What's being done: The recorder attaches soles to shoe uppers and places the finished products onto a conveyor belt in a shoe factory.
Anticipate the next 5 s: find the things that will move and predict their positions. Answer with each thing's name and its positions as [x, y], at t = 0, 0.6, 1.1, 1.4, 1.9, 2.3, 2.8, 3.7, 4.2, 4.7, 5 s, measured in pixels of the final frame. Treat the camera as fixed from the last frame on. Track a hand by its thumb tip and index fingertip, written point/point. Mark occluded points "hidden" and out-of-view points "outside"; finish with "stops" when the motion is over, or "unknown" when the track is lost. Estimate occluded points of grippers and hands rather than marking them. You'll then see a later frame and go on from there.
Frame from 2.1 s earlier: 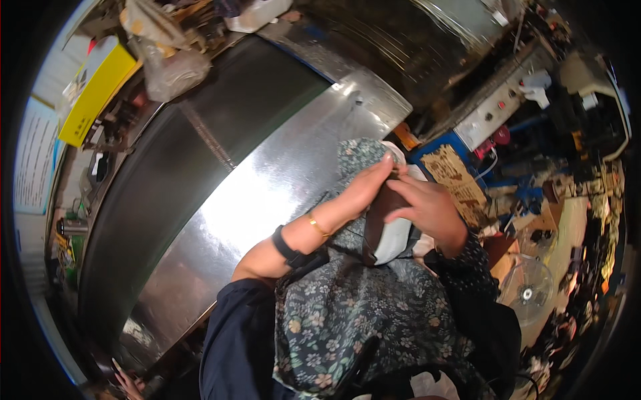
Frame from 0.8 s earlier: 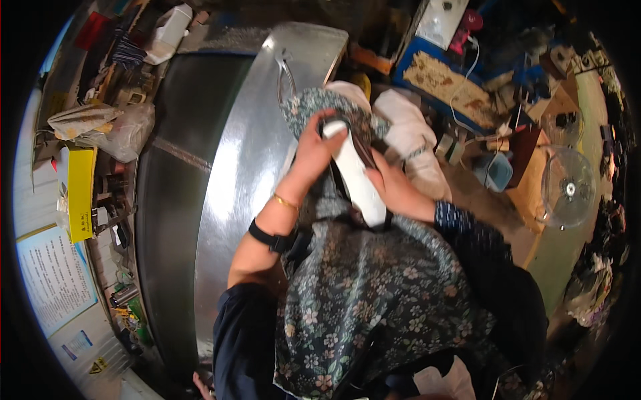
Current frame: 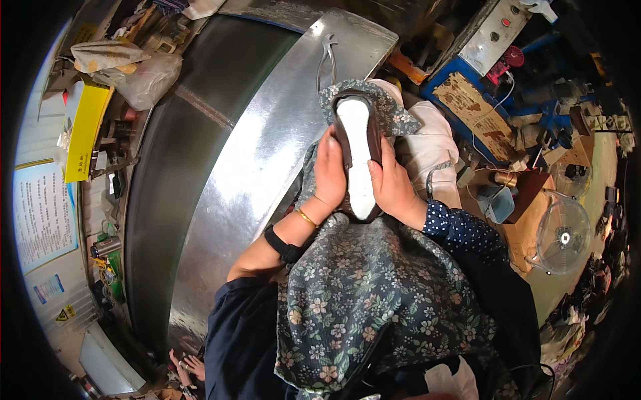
brown leather shoe on a last: [358, 157] [365, 167] [368, 164] [371, 167] [403, 179] outside outside stops
left hand: [332, 136]/[337, 123] [362, 111]/[369, 102] [376, 125]/[374, 102] [393, 157]/[377, 101] [325, 86]/[316, 72] [307, 89]/[301, 74] [309, 89]/[304, 75] [278, 170]/[273, 153] stops
right hand: [371, 166]/[386, 137] [373, 106]/[357, 104] [382, 109]/[369, 98] [388, 133]/[375, 100] [452, 153]/[433, 147] [314, 1]/outside [280, 47]/[275, 42] [327, 134]/[324, 132] stops

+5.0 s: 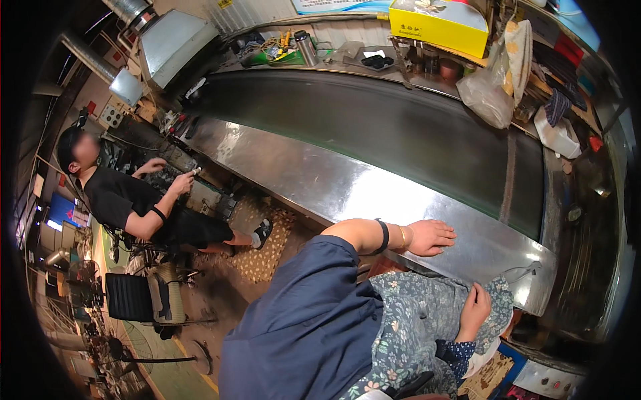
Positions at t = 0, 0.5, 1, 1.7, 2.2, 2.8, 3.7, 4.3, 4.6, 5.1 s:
right hand: [476, 290]/[476, 286] [475, 291]/[475, 288] [472, 292]/[473, 288] [474, 289]/[475, 286] [472, 290]/[473, 287] [471, 291]/[472, 287] [464, 280]/[465, 283] [465, 291]/[467, 288] [471, 293]/[472, 289] [473, 291]/[474, 287]

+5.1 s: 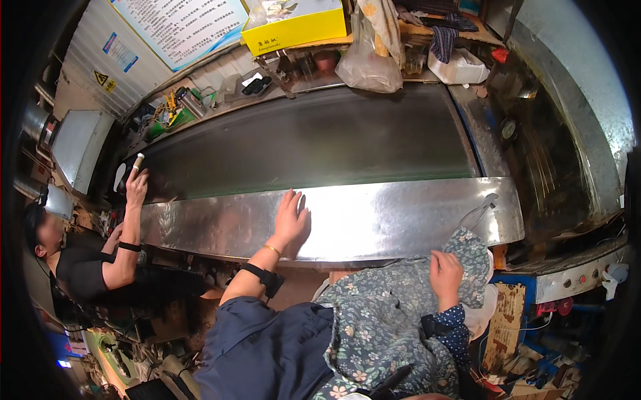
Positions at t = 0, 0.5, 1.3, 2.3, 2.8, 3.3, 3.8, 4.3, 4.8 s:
brown leather shoe on a last: hidden [250, 159] [339, 168] [440, 305] [434, 306] [437, 307] [437, 269] [443, 276] [437, 284]
left hand: [305, 211]/[298, 193] [249, 158]/[230, 158] [313, 190]/[324, 186] [459, 280]/[478, 254] [458, 278]/[468, 265] [467, 278]/[472, 266] [452, 246]/[439, 239] [434, 264]/[435, 254] [481, 256]/[481, 258]
right hand: [436, 258]/[435, 253] [436, 258]/[435, 253] [445, 249]/[449, 240] [466, 283]/[475, 269] [463, 295]/[442, 290] [445, 300]/[456, 293] [445, 274]/[461, 273] [447, 284]/[464, 280] [495, 263]/[484, 247]

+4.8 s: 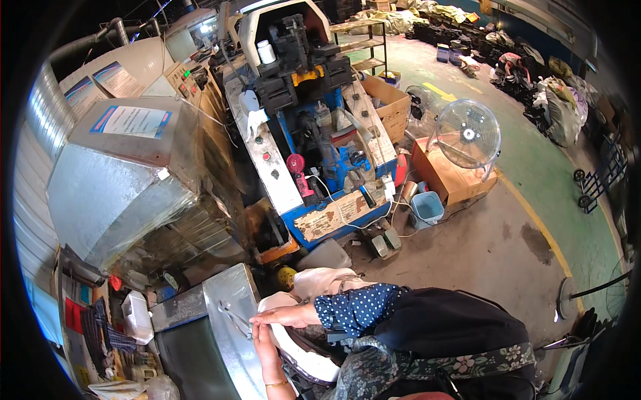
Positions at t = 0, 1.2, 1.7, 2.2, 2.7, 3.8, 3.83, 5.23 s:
brown leather shoe on a last: [298, 352] [311, 353] [302, 360] [305, 355] [305, 355] [295, 331] [300, 325] [172, 281]
metal lasting pliers: [233, 317] [233, 317] [232, 313] [235, 329] [256, 345] [250, 347] stops
left hand: [260, 324]/[265, 317] [283, 354]/[253, 342] [283, 368]/[251, 375] [283, 364]/[264, 368] [281, 363]/[261, 367] [295, 364]/[254, 355] [307, 364]/[261, 348] [261, 345]/[248, 339]
right hand: [259, 312]/[254, 320] [257, 325]/[251, 327] [242, 323]/[241, 307] [241, 334]/[240, 325] [275, 343]/[269, 341] [250, 324]/[257, 332] [258, 318]/[264, 329] [295, 365]/[290, 366]

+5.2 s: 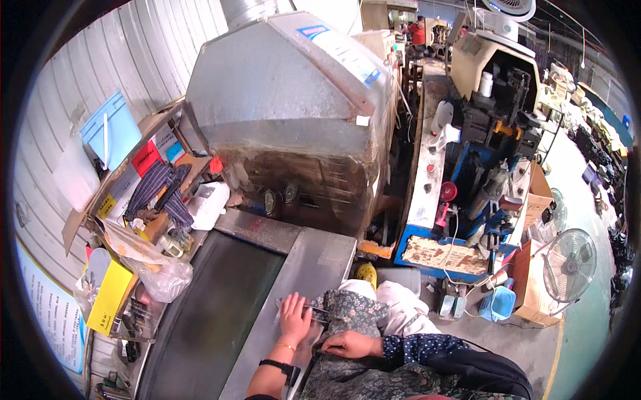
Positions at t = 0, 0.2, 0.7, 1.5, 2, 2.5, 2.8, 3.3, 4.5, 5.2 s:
left hand: [311, 312]/[304, 300] [295, 341]/[284, 330] [291, 369]/[277, 361] [356, 340]/[353, 333] [360, 340]/[357, 331] outside outside/[234, 399] [265, 330]/[252, 323] stops
right hand: [329, 352]/[323, 349] [329, 350]/[323, 348] [327, 350]/[320, 346] [347, 307]/[342, 305] [341, 338]/[336, 336] [338, 342]/[330, 342] [339, 340]/[331, 340] [338, 347]/[328, 343] [481, 247]/[498, 244] [437, 291]/[423, 295]

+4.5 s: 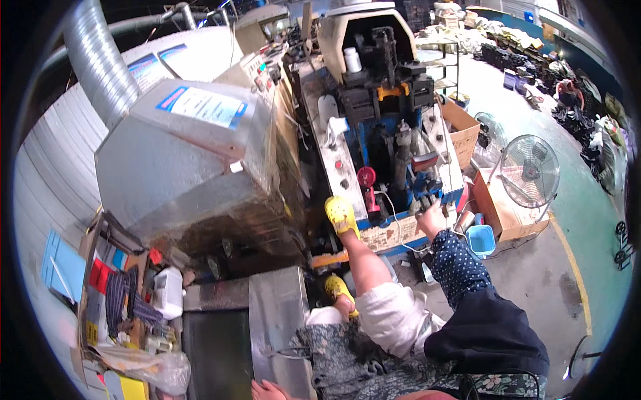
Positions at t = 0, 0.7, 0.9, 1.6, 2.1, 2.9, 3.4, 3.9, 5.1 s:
right hand: [422, 212]/[437, 200] [400, 272]/[390, 281] [388, 312]/[378, 306] [384, 326]/[387, 310] [374, 295]/[369, 318] [377, 302]/[380, 319] [381, 310]/[397, 315] [381, 301]/[381, 317] [383, 299]/[372, 319]

